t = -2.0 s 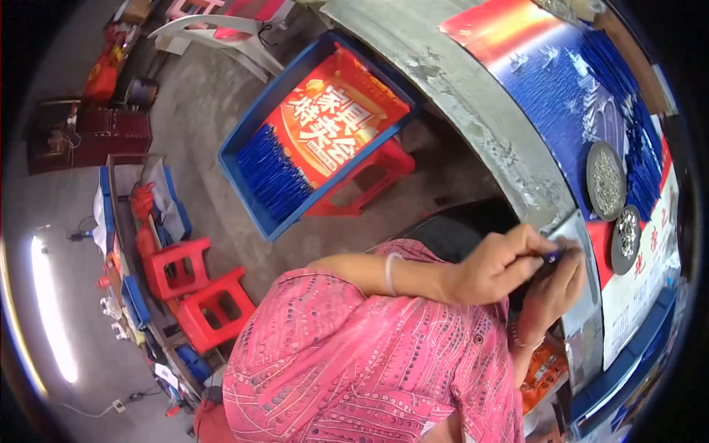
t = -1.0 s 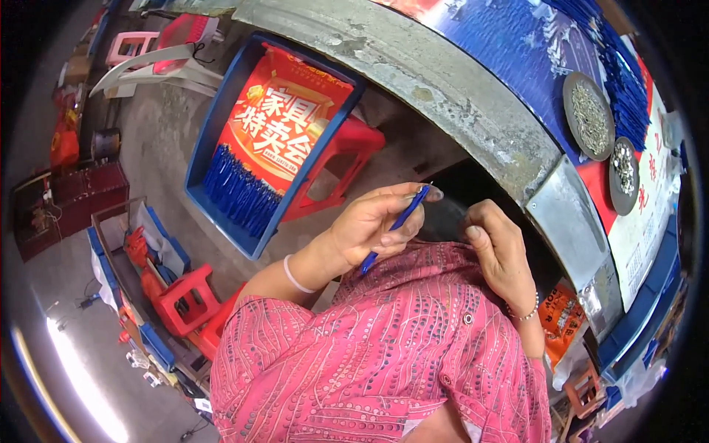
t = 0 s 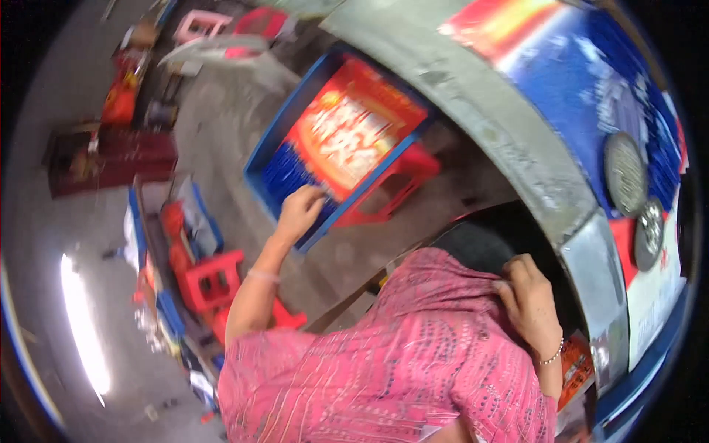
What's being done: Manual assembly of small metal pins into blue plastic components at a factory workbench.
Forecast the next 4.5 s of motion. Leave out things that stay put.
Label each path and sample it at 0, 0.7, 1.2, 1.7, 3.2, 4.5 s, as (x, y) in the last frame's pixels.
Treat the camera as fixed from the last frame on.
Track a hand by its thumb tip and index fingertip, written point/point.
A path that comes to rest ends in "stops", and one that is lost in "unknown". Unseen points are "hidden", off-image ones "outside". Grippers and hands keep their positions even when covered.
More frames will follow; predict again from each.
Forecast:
blue plastic stick: hidden hidden (643, 81) (586, 211) (575, 261) (577, 260)
left hand: (323, 198)/(324, 190) (627, 90)/(637, 88) (630, 78)/(632, 72) (599, 195)/(602, 182) (569, 287)/(588, 283) (568, 292)/(587, 289)
right hand: (502, 285)/(511, 274) (601, 311)/(605, 309) (605, 312)/(612, 311) (630, 192)/(636, 183) (610, 291)/(613, 276) (596, 302)/(603, 283)

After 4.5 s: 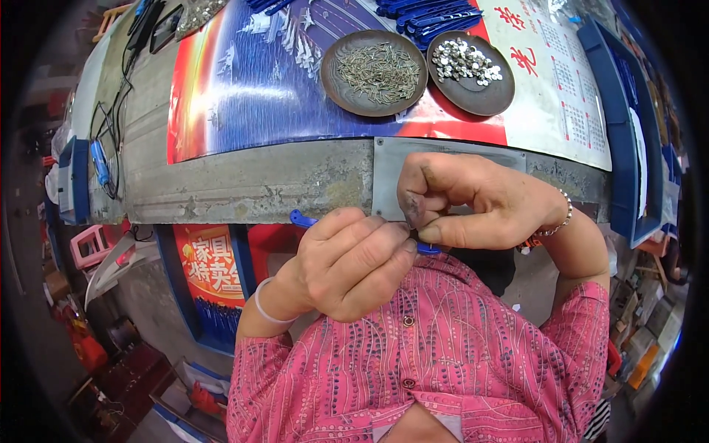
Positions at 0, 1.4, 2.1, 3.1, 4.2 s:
blue plastic stick: (366, 235) (413, 202) (391, 178) (456, 210) (465, 200)
small metal pin: (419, 235) (437, 198) hidden hidden hidden
left hand: (396, 260)/(402, 247) (405, 204)/(409, 193) (388, 181)/(382, 160) (444, 228)/(447, 207) (455, 219)/(461, 193)
right hand: (431, 242)/(419, 219) (507, 102)/(500, 86) (498, 122)/(501, 116) (458, 220)/(472, 201) (508, 155)/(538, 124)

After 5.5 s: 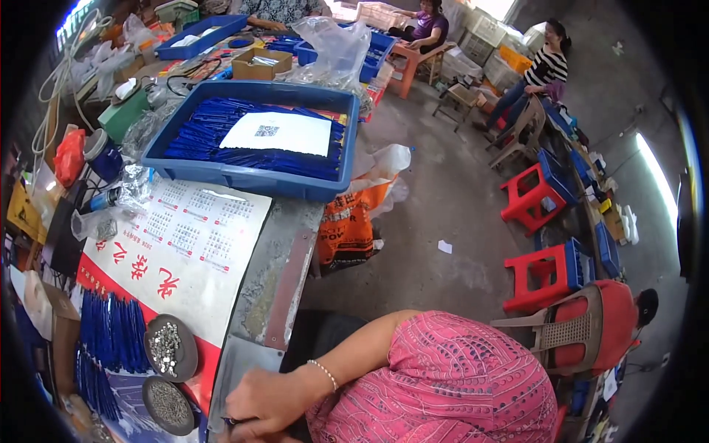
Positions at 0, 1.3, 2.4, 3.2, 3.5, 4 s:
blue plastic stick: hidden (225, 423) (219, 415) (236, 418) (233, 414) (244, 409)
left hand: (228, 425)/(216, 418) (231, 433)/(223, 424) (236, 402)/(229, 385) (231, 419)/(217, 403) (236, 421)/(221, 406) (252, 418)/(235, 408)
right hand: (234, 430)/(251, 410) (257, 324)/(254, 322) (295, 386)/(289, 377) (243, 355)/(239, 364) (247, 351)/(240, 361) (321, 411)/(310, 408)

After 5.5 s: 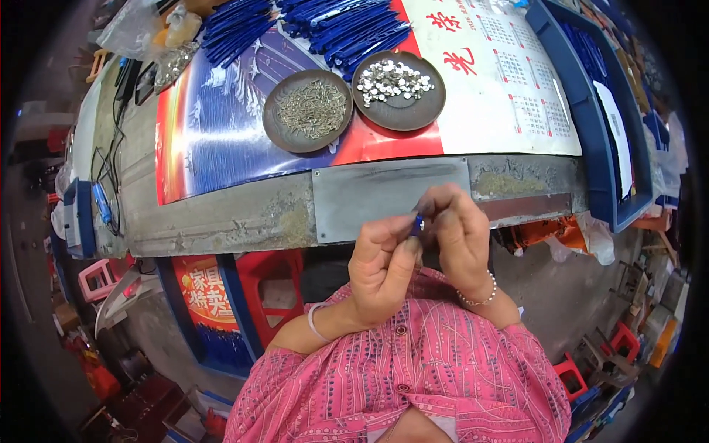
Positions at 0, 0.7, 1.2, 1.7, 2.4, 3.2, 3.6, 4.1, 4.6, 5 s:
blue plastic stick: (417, 227) (410, 227) (406, 228) (405, 231) (393, 238) (256, 289) (223, 299) hidden hidden hidden
left hand: (412, 247)/(405, 217) (396, 247)/(395, 226) (393, 248)/(392, 224) (393, 246)/(391, 225) (381, 256)/(378, 233) (386, 241)/(383, 216) (228, 302)/(222, 295) (249, 345)/(246, 343) (208, 241)/(205, 230) (268, 44)/(261, 40)
right hand: (421, 216)/(427, 207) (405, 228)/(414, 225) (405, 231)/(414, 223) (405, 229)/(413, 228) (390, 242)/(400, 235) (421, 208)/(415, 202) (342, 209)/(332, 204) (301, 287)/(315, 268) (414, 207)/(415, 201) (439, 198)/(439, 195)

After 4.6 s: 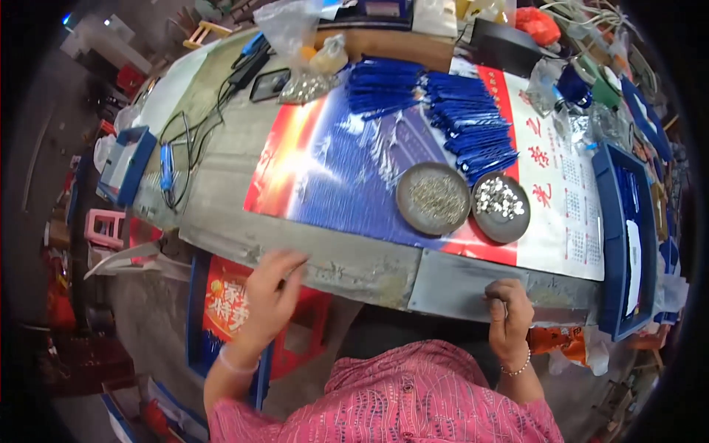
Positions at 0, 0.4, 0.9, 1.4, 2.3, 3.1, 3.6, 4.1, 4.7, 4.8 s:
blue plastic stick: hidden hidden hidden (350, 174) (414, 301) (419, 310) (408, 327) hidden hidden hidden
left hand: (296, 268)/(299, 257) (401, 117)/(396, 110) (387, 110)/(381, 105) (348, 167)/(351, 161) (408, 308)/(416, 297) (419, 314)/(419, 301) (422, 346)/(433, 334) (430, 352)/(435, 341) (433, 329)/(433, 322) (435, 316)/(441, 307)
right hand: (491, 298)/(492, 295) (503, 296)/(504, 294) (481, 295)/(489, 292) (486, 292)/(494, 285) (455, 208)/(458, 196) (444, 210)/(448, 210) (452, 334)/(465, 333) (456, 354)/(461, 343) (460, 348)/(461, 334) (463, 337)/(462, 316)

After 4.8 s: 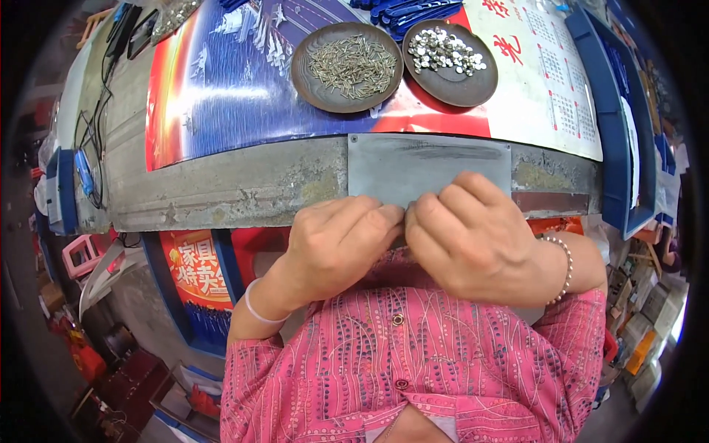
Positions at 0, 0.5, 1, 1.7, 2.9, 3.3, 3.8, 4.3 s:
blue plastic stick: hidden (393, 203) (390, 184) (431, 198) (444, 209) (426, 210) (440, 219) (435, 157)
left hand: (390, 226)/(392, 214) (385, 211)/(394, 193) (384, 197)/(387, 173) (418, 220)/(428, 189) (426, 241)/(432, 217) (417, 236)/(408, 218) (424, 239)/(418, 222) (466, 167)/(477, 156)
right hand: (434, 250)/(424, 222) (437, 102)/(433, 71) (451, 117)/(452, 102) (430, 211)/(449, 198) (454, 187)/(523, 140) (438, 208)/(486, 155) (518, 182)/(552, 149) (526, 191)/(528, 189)

